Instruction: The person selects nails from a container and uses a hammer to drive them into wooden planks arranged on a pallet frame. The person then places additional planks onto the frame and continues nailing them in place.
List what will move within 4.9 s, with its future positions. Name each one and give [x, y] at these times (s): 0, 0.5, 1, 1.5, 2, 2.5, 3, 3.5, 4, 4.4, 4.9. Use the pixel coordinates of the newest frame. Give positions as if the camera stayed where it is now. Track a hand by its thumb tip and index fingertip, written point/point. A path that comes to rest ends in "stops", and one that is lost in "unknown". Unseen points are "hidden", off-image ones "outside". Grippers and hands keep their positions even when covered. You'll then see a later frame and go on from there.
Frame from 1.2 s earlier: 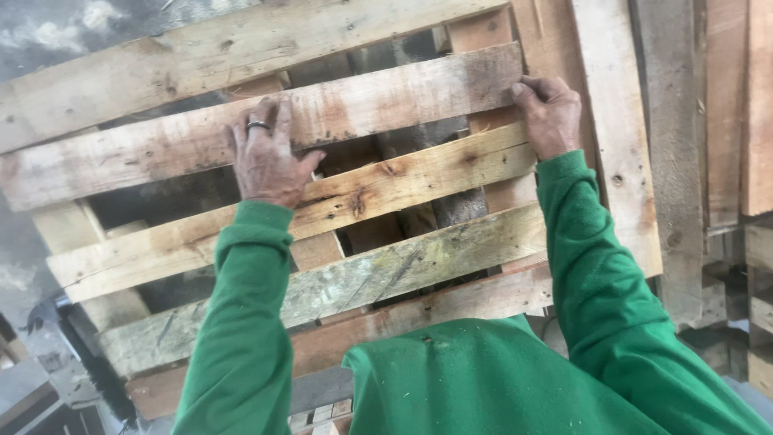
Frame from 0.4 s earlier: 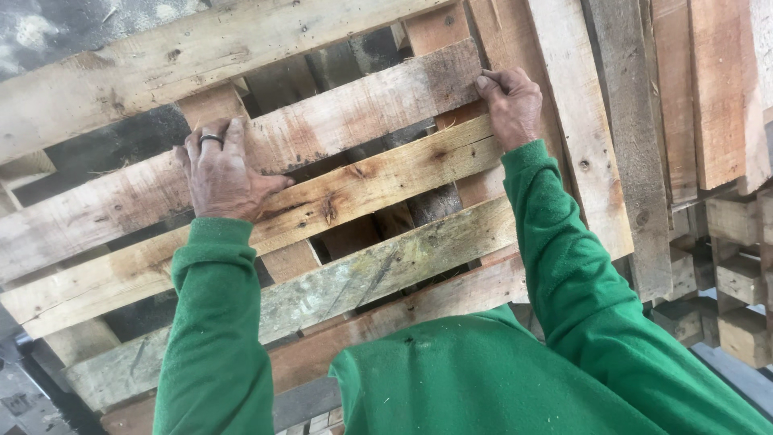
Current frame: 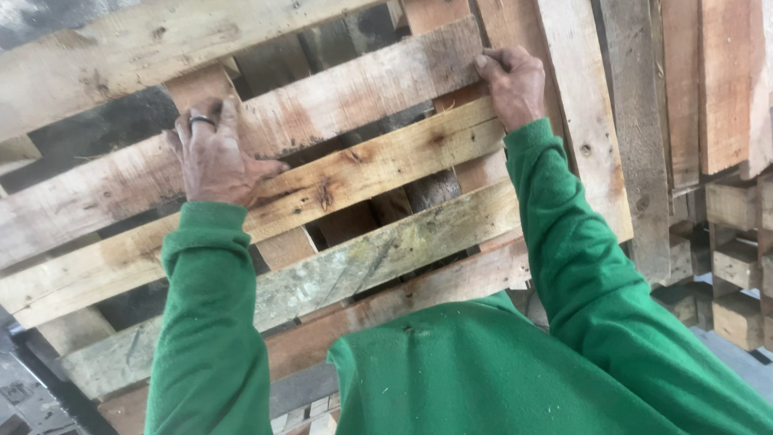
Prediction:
pale pinkish wooden plank: [242, 137] [240, 154] stops
yellow knotty wooden plank: [266, 207] [266, 207] [281, 202] [272, 209] [268, 215] [266, 213] [279, 215] stops
greenish stained wooden plank: [302, 286] [302, 286] [302, 286] [302, 286] [302, 286] [302, 286] [302, 286] [315, 288] [318, 276] [310, 272] [254, 288]
left hand: [286, 168]/[227, 97] [336, 233]/[305, 205] [325, 230]/[313, 211] [315, 241]/[235, 195] [314, 241]/[235, 191] [304, 240]/[229, 195] [347, 260]/[287, 210] [415, 288]/[388, 232] [414, 281]/[382, 230] [416, 282]/[383, 229] [377, 345]/[361, 335]
right hand: [482, 60]/[482, 57] [501, 141]/[502, 139] [504, 138]/[505, 144] [498, 141]/[501, 144] [506, 140]/[505, 141] [496, 134]/[500, 139] [523, 168]/[519, 164] [527, 207]/[526, 203] [524, 199]/[521, 203] [526, 201]/[526, 198] [374, 342]/[363, 343]

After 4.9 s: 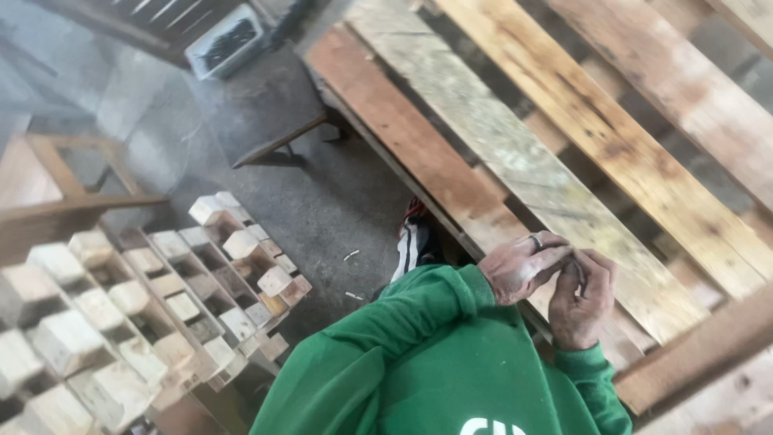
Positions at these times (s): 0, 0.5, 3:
black claw hammer: [290, 22] [290, 22] [579, 203]
left hand: [562, 270]/[576, 252] [298, 75]/[271, 51] [534, 139]/[529, 83]
right hand: [571, 266]/[576, 256] [410, 207]/[410, 195] [512, 93]/[527, 88]

